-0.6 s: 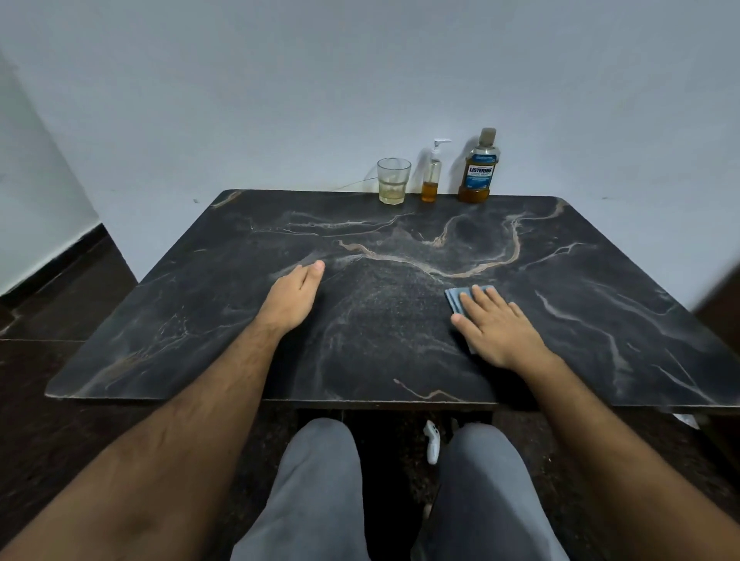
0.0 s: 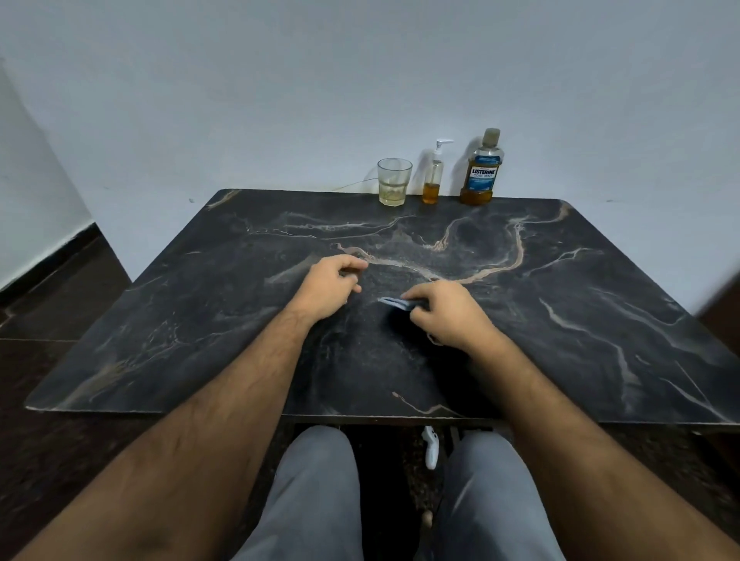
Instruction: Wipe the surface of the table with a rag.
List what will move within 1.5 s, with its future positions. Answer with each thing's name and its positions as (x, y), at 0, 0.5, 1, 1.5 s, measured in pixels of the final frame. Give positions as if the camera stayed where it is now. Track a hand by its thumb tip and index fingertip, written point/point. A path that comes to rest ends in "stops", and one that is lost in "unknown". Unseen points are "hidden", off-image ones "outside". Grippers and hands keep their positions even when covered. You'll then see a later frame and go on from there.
folded blue rag: (405, 305) (412, 286) (364, 230) (348, 192)
left hand: (351, 277)/(368, 268) (378, 265)/(381, 271) (332, 226)/(339, 228) (321, 193)/(318, 186)
right hand: (420, 309)/(402, 302) (447, 243)/(421, 274) (395, 232)/(402, 228) (369, 202)/(375, 192)

